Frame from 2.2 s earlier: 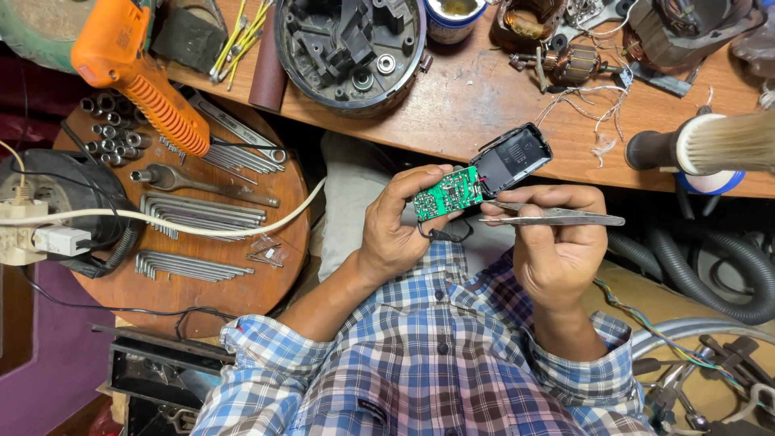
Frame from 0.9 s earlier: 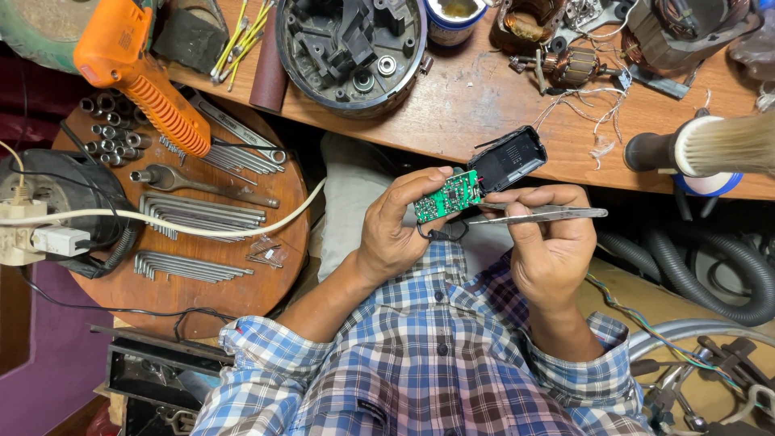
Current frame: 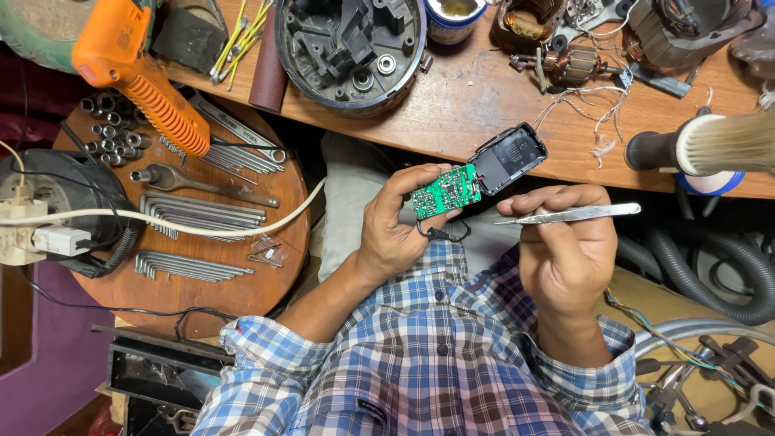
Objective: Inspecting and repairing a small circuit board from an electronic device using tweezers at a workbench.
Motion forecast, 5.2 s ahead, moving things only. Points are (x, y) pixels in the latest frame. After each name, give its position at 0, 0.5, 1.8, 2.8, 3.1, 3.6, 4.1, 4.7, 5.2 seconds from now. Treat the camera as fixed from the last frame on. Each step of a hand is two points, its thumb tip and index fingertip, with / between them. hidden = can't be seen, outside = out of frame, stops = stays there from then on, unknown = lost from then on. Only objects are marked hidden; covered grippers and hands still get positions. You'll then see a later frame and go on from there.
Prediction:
green circuit board with attached black casing: (447, 193) (448, 193) (456, 205) stops
metal tweezers: (572, 214) (551, 216) (510, 267) (508, 268) (509, 265) (509, 261) (508, 258) (505, 260) (499, 260)
left hand: (459, 208)/(437, 171) (460, 208)/(439, 172) (464, 222)/(448, 181) (464, 220)/(446, 182) (466, 221)/(448, 183) (463, 221)/(446, 183) (465, 222)/(447, 179) (459, 218)/(438, 173) (460, 220)/(444, 180)
right hand: (537, 214)/(558, 206) (508, 246)/(528, 217) (481, 217)/(480, 223) (487, 213)/(482, 222) (486, 211)/(483, 219) (484, 213)/(481, 220) (483, 212)/(482, 219) (480, 209)/(478, 202) (484, 209)/(466, 207)

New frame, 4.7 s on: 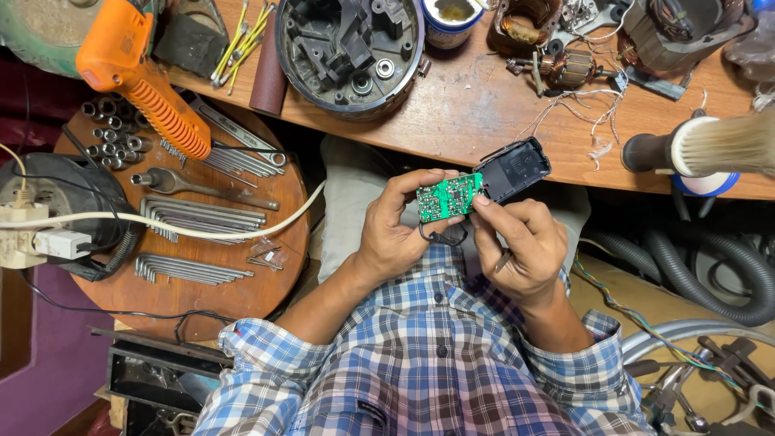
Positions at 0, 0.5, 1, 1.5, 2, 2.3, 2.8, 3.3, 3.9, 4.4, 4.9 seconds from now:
green circuit board with attached black casing: (451, 197) (451, 201) (450, 198) (449, 198) (438, 183) (441, 187) (446, 191) (446, 193) (441, 188) (442, 191) (448, 200)
metal tweezers: (504, 259) (498, 260) (518, 257) (517, 255) (543, 241) (515, 241) stops
left hand: (457, 218)/(437, 173) (459, 219)/(442, 180) (457, 217)/(436, 175) (457, 218)/(434, 174) (448, 206)/(423, 159) (455, 212)/(431, 167) (462, 217)/(437, 170) (463, 216)/(442, 174) (455, 209)/(431, 167) (456, 212)/(431, 168) (462, 218)/(443, 182)
right hand: (479, 209)/(477, 202) (483, 209)/(465, 207) (481, 213)/(492, 208) (480, 212)/(489, 209) (495, 210)/(503, 197) (477, 204)/(486, 184) (478, 207)/(489, 186) (478, 202)/(490, 192) (476, 202)/(484, 190) (478, 204)/(483, 192) (479, 202)/(483, 199)

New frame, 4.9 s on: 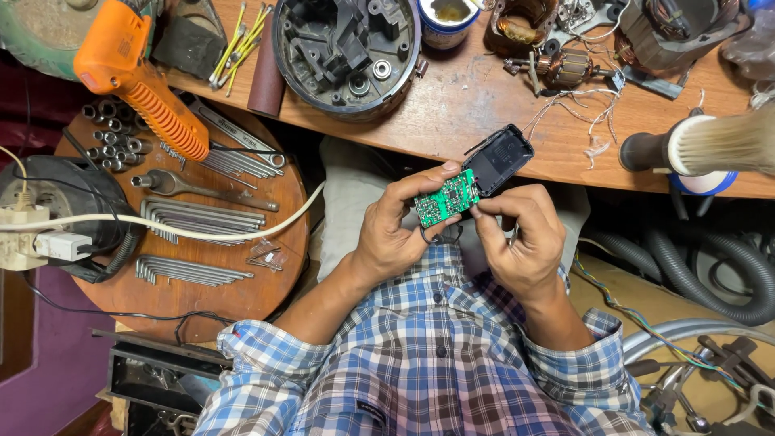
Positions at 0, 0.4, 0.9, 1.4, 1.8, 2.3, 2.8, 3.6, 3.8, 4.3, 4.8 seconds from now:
metal tweezers: (515, 235) (515, 235) (574, 238) (552, 235) (555, 234) (528, 214) (521, 210) (521, 207) (520, 208) (520, 212) (522, 216)
left hand: (461, 216)/(442, 180) (462, 218)/(443, 182) (450, 226)/(429, 174) (447, 226)/(444, 166) (443, 225)/(444, 165) (430, 217)/(452, 153) (432, 213)/(452, 151) (432, 214)/(453, 151) (434, 215)/(453, 153) (434, 213)/(453, 151) (437, 209)/(449, 149)
right hand: (477, 200)/(481, 198) (478, 203)/(483, 192) (670, 229)/(585, 217) (520, 228)/(539, 225) (528, 222)/(539, 224) (505, 215)/(508, 215) (500, 207)/(501, 208) (501, 207)/(502, 208) (501, 207)/(501, 208) (494, 211)/(498, 213) (497, 213)/(503, 214)

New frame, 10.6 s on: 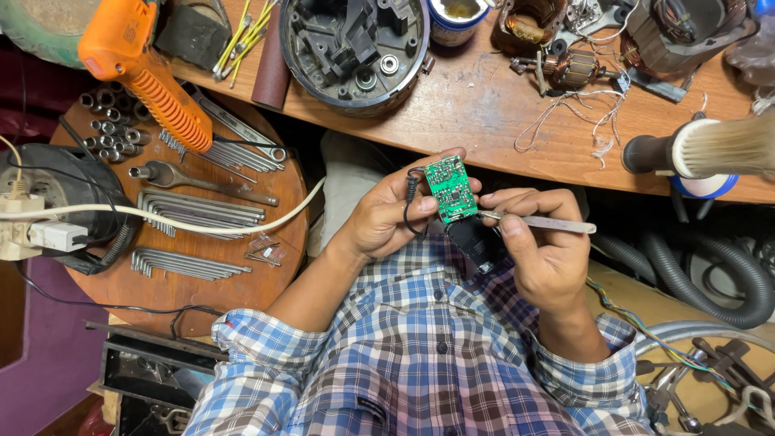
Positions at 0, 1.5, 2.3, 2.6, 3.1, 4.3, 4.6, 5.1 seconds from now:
green circuit board with attached black casing: (451, 189) (456, 188) (439, 195) stops
metal tweezers: (533, 220) (531, 159) (515, 165) stops
left hand: (435, 206)/(459, 152) (441, 196)/(469, 151) (427, 190)/(459, 170) (423, 189)/(453, 176) stops
right hand: (506, 216)/(513, 214) (522, 153)/(515, 158) (501, 164)/(498, 164) (497, 167)/(493, 169) stops

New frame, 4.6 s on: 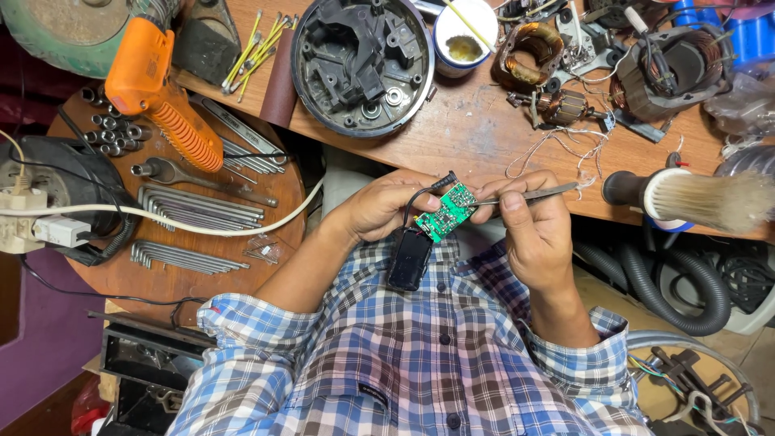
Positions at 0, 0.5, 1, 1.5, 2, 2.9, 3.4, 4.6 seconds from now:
left hand: (437, 206)/(461, 198) (436, 205)/(462, 195) (437, 205)/(462, 194) (435, 205)/(461, 195) (433, 203)/(460, 191) (450, 215)/(477, 173) (451, 221)/(473, 174) (453, 223)/(473, 176)
right hand: (511, 194)/(506, 196) (513, 194)/(508, 196) (513, 193)/(509, 195) (518, 191)/(511, 194) (517, 192)/(511, 193) (530, 194)/(523, 194) (523, 192)/(518, 192) (522, 188)/(516, 189)

